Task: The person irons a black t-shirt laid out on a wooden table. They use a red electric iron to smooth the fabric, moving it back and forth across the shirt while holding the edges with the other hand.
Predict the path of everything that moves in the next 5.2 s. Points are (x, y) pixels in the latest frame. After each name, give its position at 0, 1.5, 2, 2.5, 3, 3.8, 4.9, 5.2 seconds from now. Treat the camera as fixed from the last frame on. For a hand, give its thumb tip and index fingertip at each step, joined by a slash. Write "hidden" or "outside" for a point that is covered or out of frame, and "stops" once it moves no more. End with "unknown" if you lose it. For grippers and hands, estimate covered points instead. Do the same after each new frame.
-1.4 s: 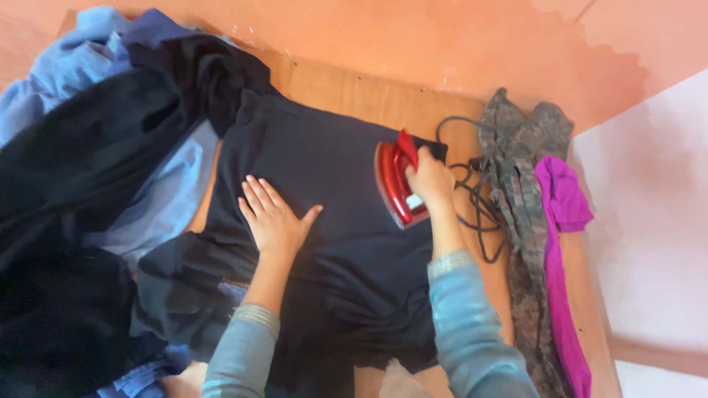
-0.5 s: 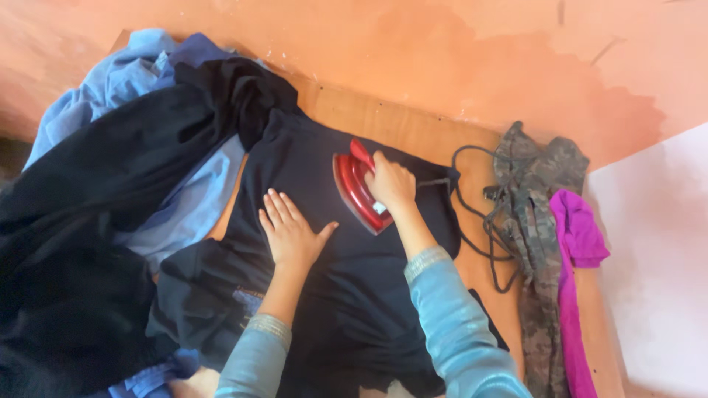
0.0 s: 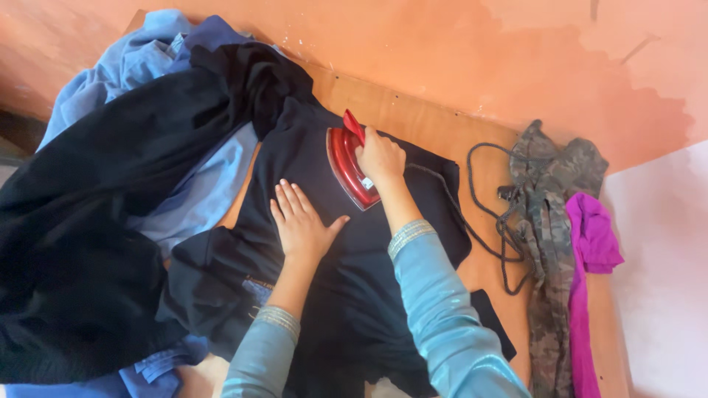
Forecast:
red electric iron: (350, 164) (435, 207) (437, 198) (439, 210) (399, 208) (346, 176) (327, 190) (370, 188)
black t-shirt with chest logo: (337, 249) (337, 249) (337, 249) (337, 249) (337, 249) (337, 249) (331, 264) (333, 259)
left hand: (347, 218)/(290, 183) (346, 221)/(291, 186) (346, 221)/(290, 188) (345, 222)/(288, 188) (346, 224)/(290, 189) (347, 228)/(291, 192) (303, 183)/(294, 154) (308, 166)/(282, 132)
right hand: (360, 146)/(369, 136) (449, 193)/(464, 190) (455, 183)/(468, 182) (453, 197)/(466, 193) (411, 194)/(423, 187) (353, 158)/(364, 146) (336, 175)/(348, 165) (381, 173)/(394, 164)

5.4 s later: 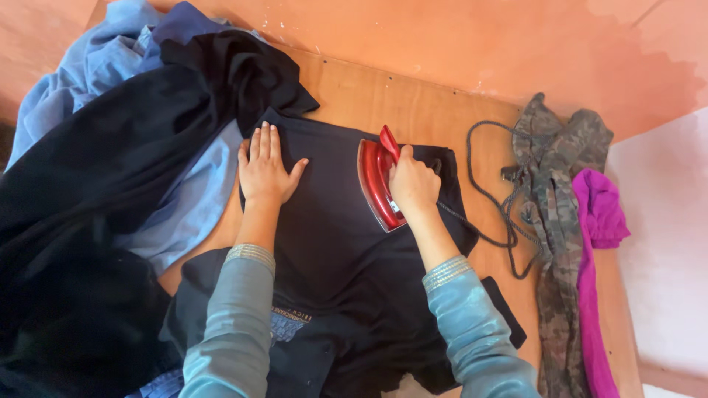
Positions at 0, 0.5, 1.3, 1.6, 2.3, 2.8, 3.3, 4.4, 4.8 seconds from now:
red electric iron: (381, 182) (364, 197) (375, 175) (430, 227) (409, 233) (394, 213) (373, 212) (383, 214) (350, 233)
left hand: (306, 161)/(270, 126) (281, 160)/(264, 129) (295, 158)/(282, 130) (313, 161)/(302, 135) (340, 181)/(317, 145) (337, 181)/(315, 146) (329, 176)/(313, 146) (301, 195)/(291, 173) (290, 197)/(277, 168)
right hand: (392, 165)/(406, 159) (371, 181)/(381, 170) (388, 161)/(399, 148) (440, 213)/(450, 201) (424, 222)/(432, 210) (406, 202)/(413, 191) (383, 201)/(390, 189) (393, 199)/(403, 189) (359, 221)/(361, 208)

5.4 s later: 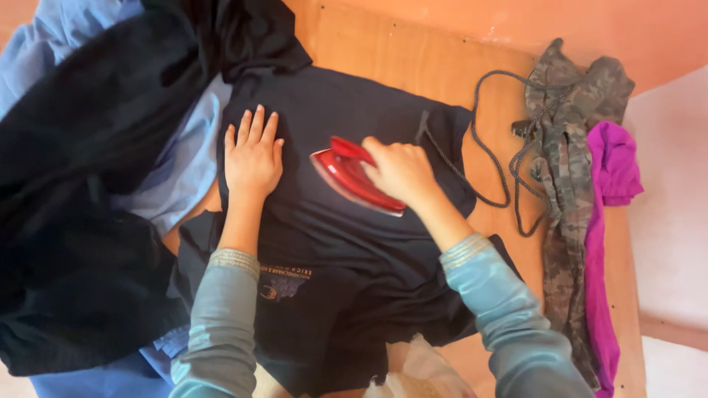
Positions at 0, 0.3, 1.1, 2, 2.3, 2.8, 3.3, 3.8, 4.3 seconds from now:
red electric iron: (354, 178) (312, 177) (327, 196) (308, 151) (274, 159) (319, 121) (411, 187) (457, 228) (431, 224)
black t-shirt with chest logo: (334, 219) (334, 219) (330, 218) (335, 216) (329, 219) (331, 218) (340, 227) (356, 217) (359, 213)
left hand: (277, 138)/(268, 112) (223, 130)/(219, 116) (219, 128)/(223, 121) (214, 128)/(219, 116) (216, 129)/(220, 117) (245, 137)/(233, 111) (301, 160)/(297, 136) (413, 146)/(406, 110) (392, 125)/(390, 107)
right hand: (363, 163)/(370, 151) (322, 158)/(328, 147) (341, 187)/(344, 168) (316, 132)/(323, 121) (289, 139)/(290, 129) (337, 97)/(343, 91) (424, 171)/(436, 157) (471, 222)/(481, 214) (446, 214)/(451, 207)

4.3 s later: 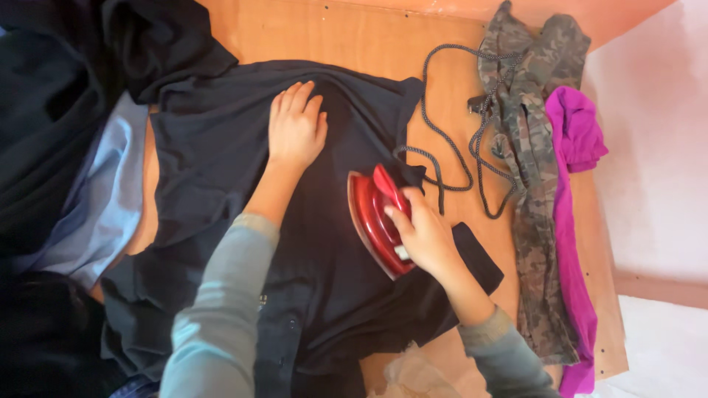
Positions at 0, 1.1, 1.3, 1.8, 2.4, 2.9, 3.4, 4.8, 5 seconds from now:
red electric iron: (379, 221) (289, 174) (261, 217) (183, 199) (178, 242) (304, 186) (346, 218) (319, 167) (309, 164)
black t-shirt with chest logo: (304, 219) (267, 234) (261, 241) (266, 240) (261, 249) (266, 244) (260, 240) (255, 219) (287, 309)
left hand: (324, 115)/(317, 95) (168, 140)/(149, 109) (143, 149)/(122, 123) (111, 186)/(100, 192) (86, 180)/(85, 181) (198, 176)/(175, 151) (258, 167)/(239, 130) (271, 129)/(262, 95) (267, 131)/(264, 98)
right hand: (392, 210)/(400, 198) (274, 155)/(297, 141) (254, 204)/(271, 184) (160, 183)/(187, 165) (164, 234)/(181, 210) (299, 160)/(320, 151) (348, 201)/(370, 194) (316, 148)/(336, 140) (302, 147)/(326, 138)

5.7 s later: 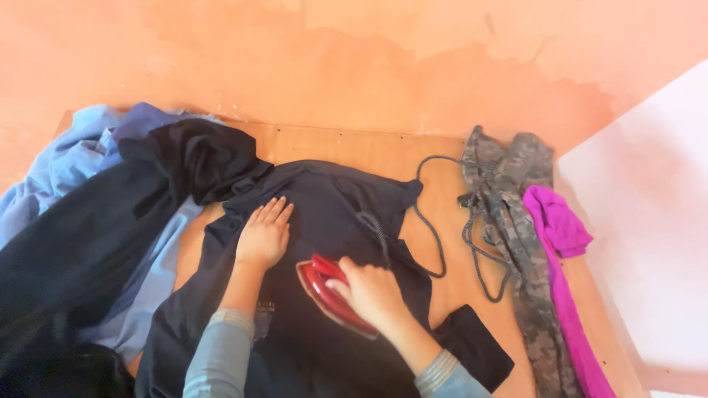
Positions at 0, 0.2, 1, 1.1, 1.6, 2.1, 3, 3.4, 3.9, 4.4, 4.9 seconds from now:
red electric iron: (332, 294) (336, 298) (378, 227) (378, 228) (359, 229) (352, 228) (380, 228) (345, 223) (340, 229) (338, 223) (310, 227)
left hand: (288, 226)/(290, 205) (285, 233)/(284, 214) (296, 234)/(269, 204) (296, 234)/(270, 205) (298, 236)/(273, 205) (283, 239)/(261, 206) (280, 241)/(259, 207) (279, 240)/(257, 206) (277, 243)/(256, 209) (277, 244)/(255, 210) (259, 241)/(255, 208)
right hand: (330, 281)/(346, 269) (335, 280)/(352, 272) (378, 201)/(393, 199) (379, 203)/(394, 201) (357, 204)/(372, 203) (348, 208)/(364, 205) (379, 204)/(394, 202) (343, 205)/(355, 187) (339, 209)/(349, 182) (345, 206)/(354, 177) (311, 208)/(314, 176)

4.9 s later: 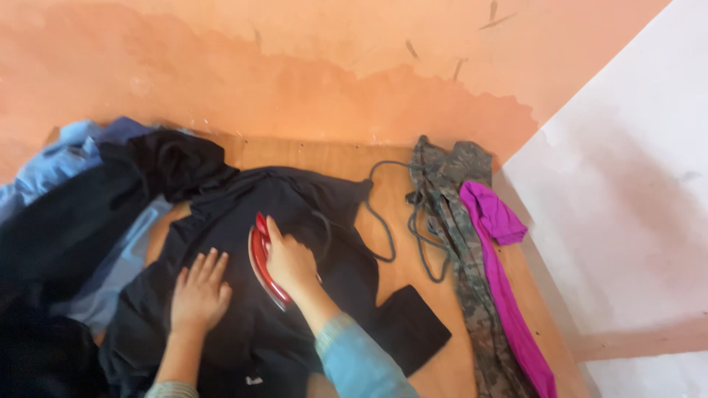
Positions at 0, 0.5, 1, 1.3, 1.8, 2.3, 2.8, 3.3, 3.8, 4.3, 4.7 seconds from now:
red electric iron: (267, 262) (306, 245) (265, 249) (293, 259) (281, 248) (280, 266) (331, 245) (312, 229) (293, 232) (310, 251) (288, 236)
black t-shirt with chest logo: (265, 292) (265, 292) (265, 292) (265, 292) (265, 292) (265, 292) (277, 292) (303, 283) (292, 292) (293, 280) (288, 278)
left hand: (225, 282)/(222, 251) (224, 283)/(221, 250) (230, 285)/(223, 252) (245, 284)/(220, 253) (262, 289)/(221, 256) (243, 283)/(199, 248) (285, 286)/(248, 259) (377, 297)/(358, 265) (333, 321)/(313, 312) (267, 246)/(266, 219) (250, 247)/(247, 218)
right hand: (266, 245)/(270, 216) (306, 228)/(314, 204) (269, 235)/(269, 203) (297, 239)/(305, 211) (283, 230)/(287, 204) (278, 254)/(273, 226) (329, 228)/(333, 200) (314, 218)/(309, 187) (292, 217)/(292, 189) (307, 238)/(303, 212) (285, 222)/(285, 195)

